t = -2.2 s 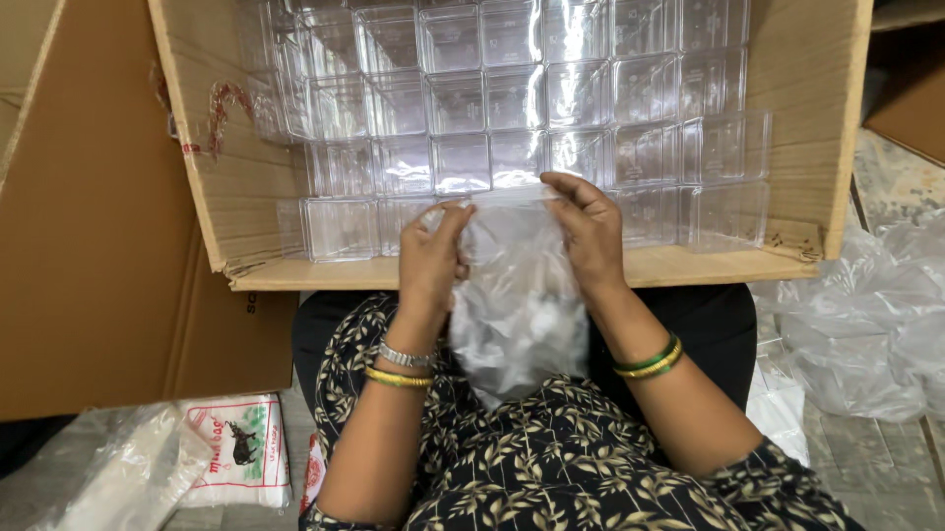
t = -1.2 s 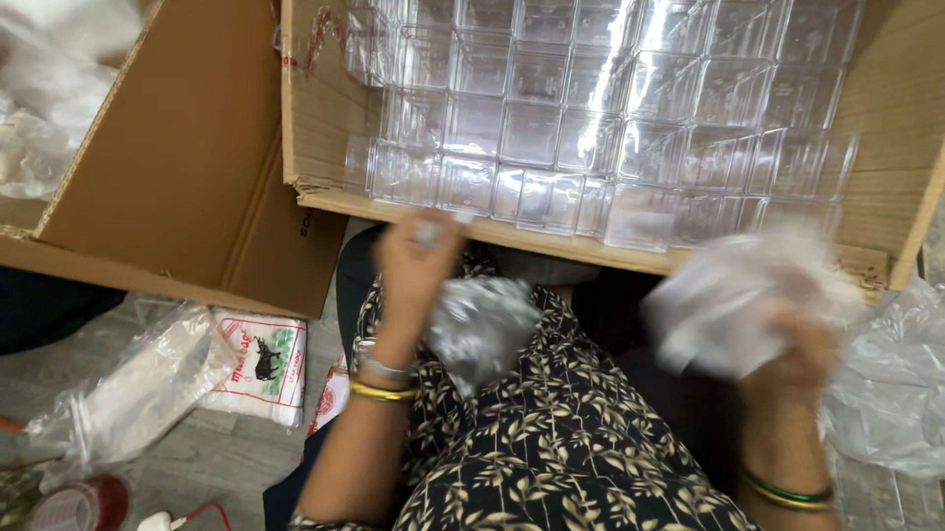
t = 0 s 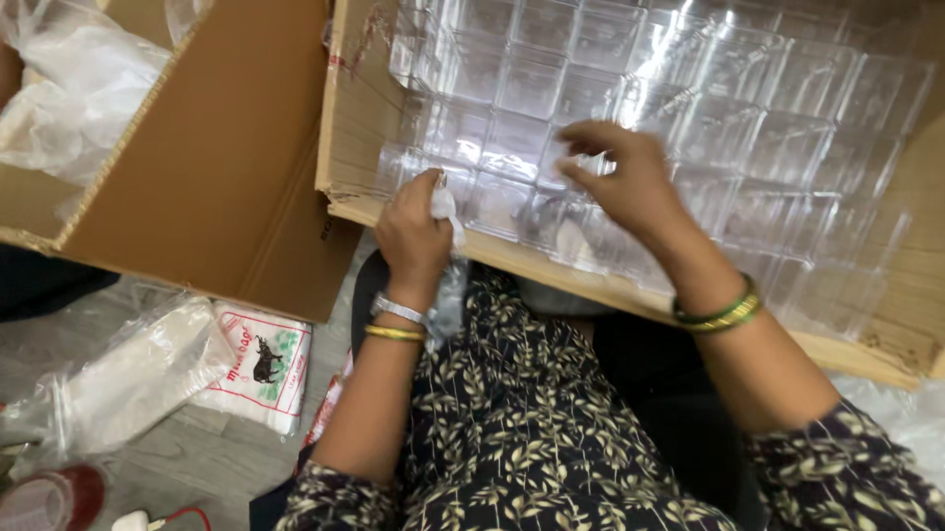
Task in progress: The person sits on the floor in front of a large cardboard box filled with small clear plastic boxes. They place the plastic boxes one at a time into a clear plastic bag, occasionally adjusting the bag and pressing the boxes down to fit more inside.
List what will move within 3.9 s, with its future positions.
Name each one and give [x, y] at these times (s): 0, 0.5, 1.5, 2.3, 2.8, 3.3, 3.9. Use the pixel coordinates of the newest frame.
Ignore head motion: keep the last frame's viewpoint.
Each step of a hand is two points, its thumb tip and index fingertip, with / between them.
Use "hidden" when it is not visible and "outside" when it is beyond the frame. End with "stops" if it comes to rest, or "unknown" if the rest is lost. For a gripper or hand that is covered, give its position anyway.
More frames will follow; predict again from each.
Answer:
crumpled clear plastic bag: [446, 280] [475, 291] [475, 290] [482, 295] [478, 302] [480, 303] [484, 296]
small clear plastic box: hidden hidden [564, 21] [556, 130] [550, 220] stops
left hand: [437, 201]/[439, 171] [454, 202]/[455, 191] [455, 207]/[453, 194] stops
right hand: [566, 168]/[572, 135] [522, 146]/[522, 136] [590, 44]/outside unknown

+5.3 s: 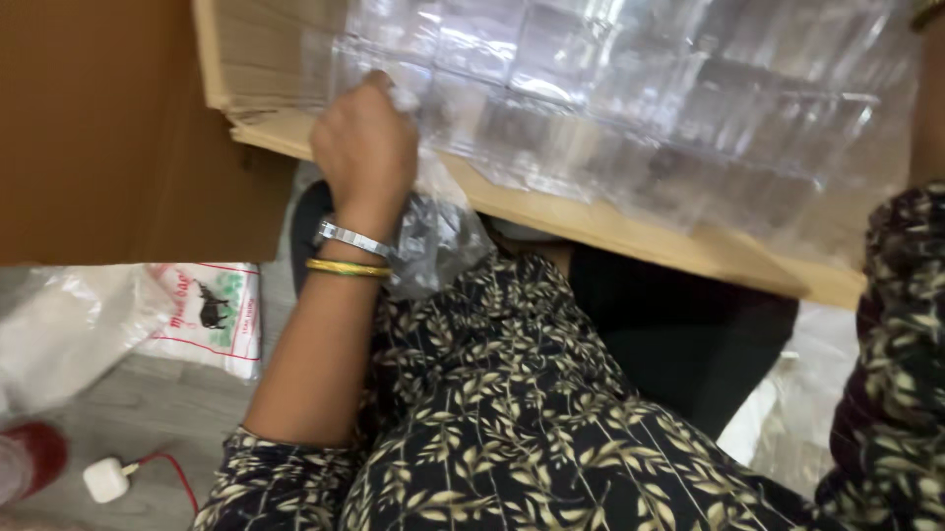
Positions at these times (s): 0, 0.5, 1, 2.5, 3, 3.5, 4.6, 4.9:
clear plastic bag: hidden hidden [548, 260] [675, 205] [763, 287] [718, 346] [862, 331] hidden
crumpled clear plastic bag: [433, 229] [425, 212] [518, 305] [609, 259] [662, 324] [613, 323] [589, 315] [603, 312]
small clear plastic box: hidden hidden hidden [675, 188] [755, 238] [693, 309] hidden hidden
left hand: [392, 105]/[388, 91] [388, 90]/[377, 68] [545, 183]/[550, 149] [629, 172]/[628, 147] [713, 199]/[722, 209] [702, 228]/[659, 218] [671, 217]/[671, 211] [649, 241]/[629, 222]

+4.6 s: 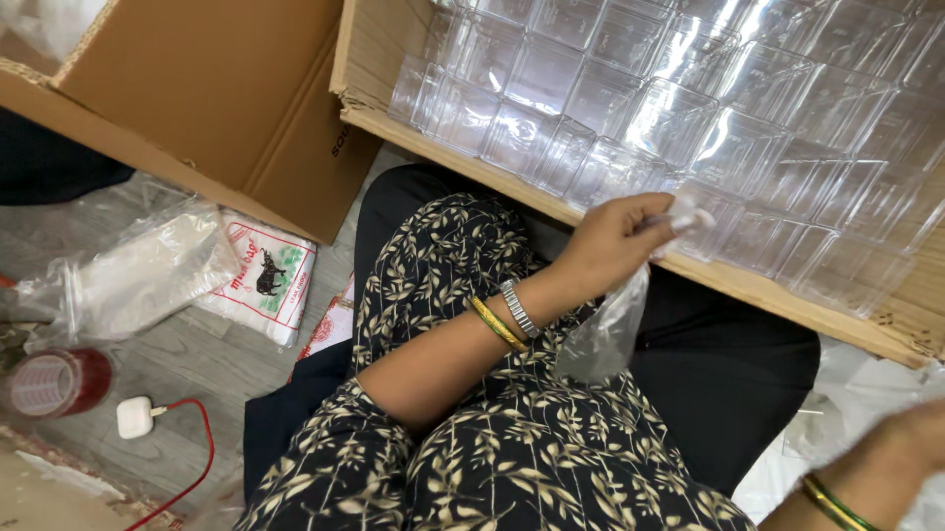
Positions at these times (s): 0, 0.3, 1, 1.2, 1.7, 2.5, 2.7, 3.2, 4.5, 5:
crumpled clear plastic bag: [610, 317] [626, 316] [595, 234] [607, 237] [577, 288] [613, 180] [647, 199] [584, 235] [661, 125] [663, 174]
left hand: [692, 229]/[693, 229] [671, 253]/[654, 237] [588, 203]/[567, 210] [598, 210]/[574, 211] [597, 199]/[605, 211] [590, 149]/[584, 140] [632, 163]/[633, 154] [626, 223]/[620, 218] [625, 159]/[629, 161] [609, 141]/[592, 131]
right hand: [900, 371]/[929, 363] [663, 272]/[676, 259] [658, 225]/[659, 213] [641, 214]/[664, 207] [647, 226]/[636, 220] [664, 184]/[660, 164] [713, 202]/[719, 167] [808, 235]/[755, 202] [723, 163]/[680, 158] [665, 170]/[664, 159]

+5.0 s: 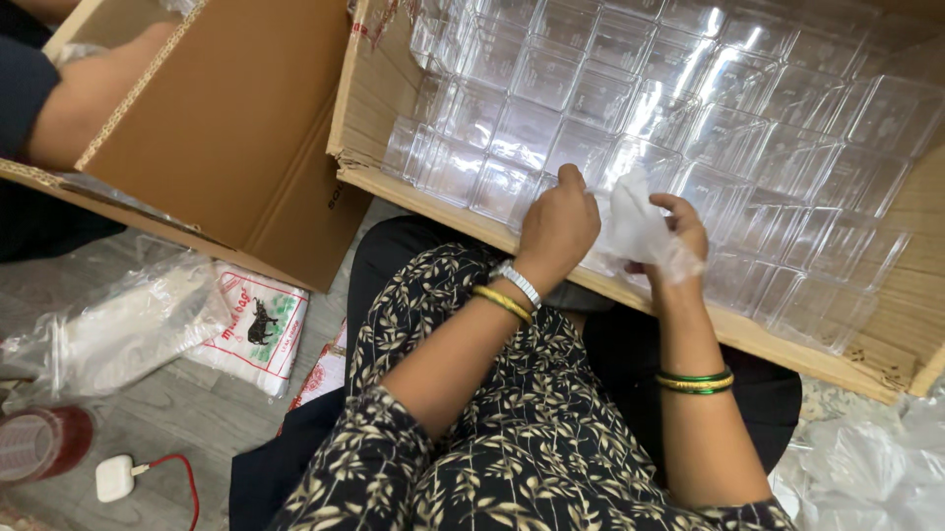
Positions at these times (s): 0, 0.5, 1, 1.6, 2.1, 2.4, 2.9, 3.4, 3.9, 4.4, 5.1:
crumpled clear plastic bag: [639, 224] [637, 246] [701, 359] [691, 411] [912, 495] [885, 471] [912, 435] [900, 443] hidden hidden hidden
small clear plastic box: hidden [638, 231] [712, 291] [682, 367] [898, 473] [876, 485] hidden hidden hidden hidden hidden
left hand: [588, 192]/[572, 183] [605, 191]/[593, 186] [667, 250]/[672, 248] [671, 269]/[629, 299] [648, 253]/[641, 236] [577, 209]/[550, 161] [582, 230]/[554, 163] [582, 230]/[555, 165] [588, 231]/[559, 167] [583, 226]/[556, 167] [572, 224]/[544, 184]
right hand: [642, 217]/[641, 207] [671, 224]/[667, 201] [766, 298]/[745, 251] [712, 359]/[662, 319] [937, 477]/[925, 450] [902, 496]/[941, 530] [944, 450]/outside unknown

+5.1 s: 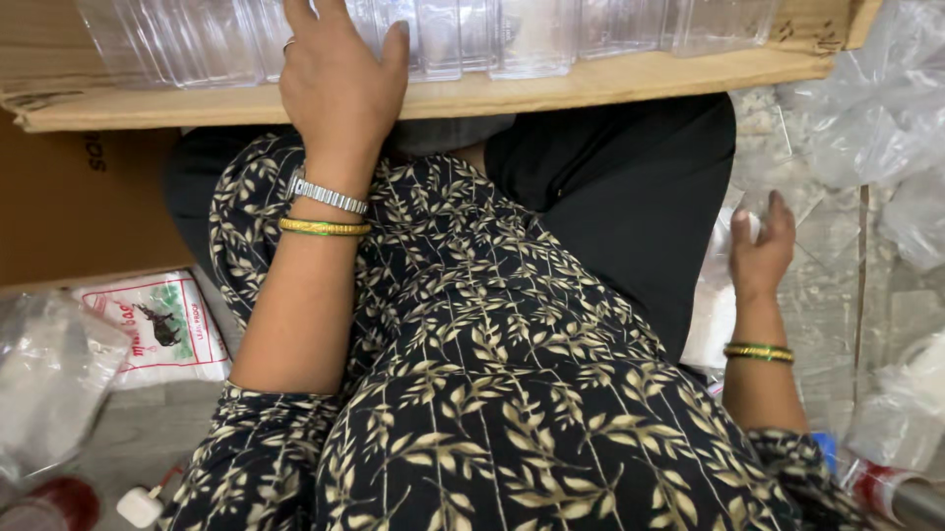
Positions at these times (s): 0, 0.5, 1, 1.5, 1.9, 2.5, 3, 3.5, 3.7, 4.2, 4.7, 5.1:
bunch of whitish plastic bags: [712, 310] [712, 310] [712, 310] [712, 310] [712, 310] [710, 274] [718, 282] [712, 285] [733, 296] [850, 308] outside [933, 235]
left hand: [400, 33]/outside [400, 33]/outside [405, 33]/outside [412, 36]/outside [415, 33]/outside [417, 34]/outside [415, 34]/outside [416, 34]/outside [416, 33]/outside [404, 20]/outside [612, 149]/[614, 105] [673, 225]/[671, 134]
right hand: [727, 210]/[770, 184] [722, 215]/[737, 209] [723, 210]/[745, 195] [710, 297]/[739, 285] [714, 300]/[725, 288] [753, 276]/[786, 288] [766, 273]/[784, 291] [768, 296]/[777, 269] [790, 298]/[794, 273] [876, 283]/[885, 286] [934, 274]/[915, 274] outside

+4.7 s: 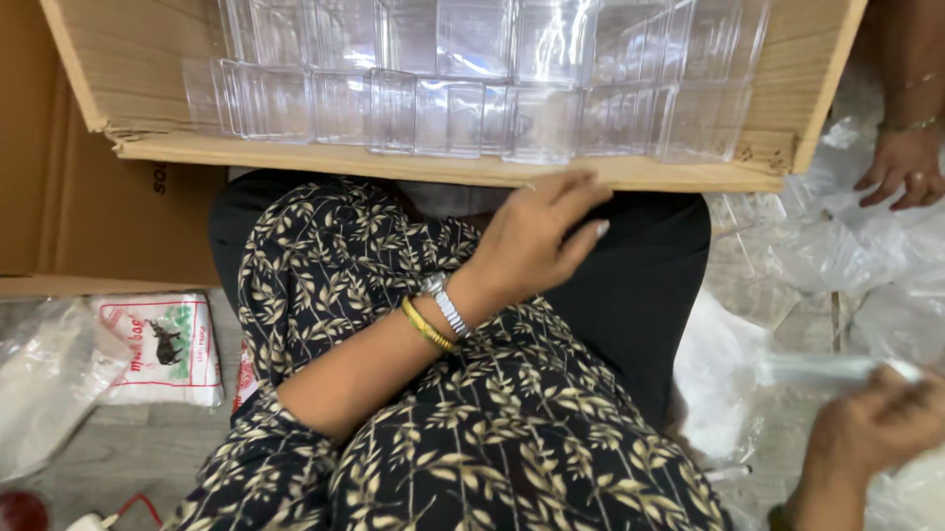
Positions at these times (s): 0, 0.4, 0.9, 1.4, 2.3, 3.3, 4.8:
bunch of whitish plastic bags: [820, 372] [811, 304] [559, 195] [500, 192] [487, 181] [502, 228] [493, 239]
left hand: [597, 228]/[600, 193] [645, 296]/[644, 221] [529, 189]/[480, 100] [482, 187]/[481, 133] [485, 185]/[484, 177] [532, 204]/[531, 178] [492, 131]/[504, 137]
right hand: [898, 378]/[881, 377] [906, 316]/[908, 321] [647, 241]/[650, 235] [503, 240]/[552, 161] [508, 190]/[526, 188] [536, 166]/[556, 159] [577, 141]/[566, 165]

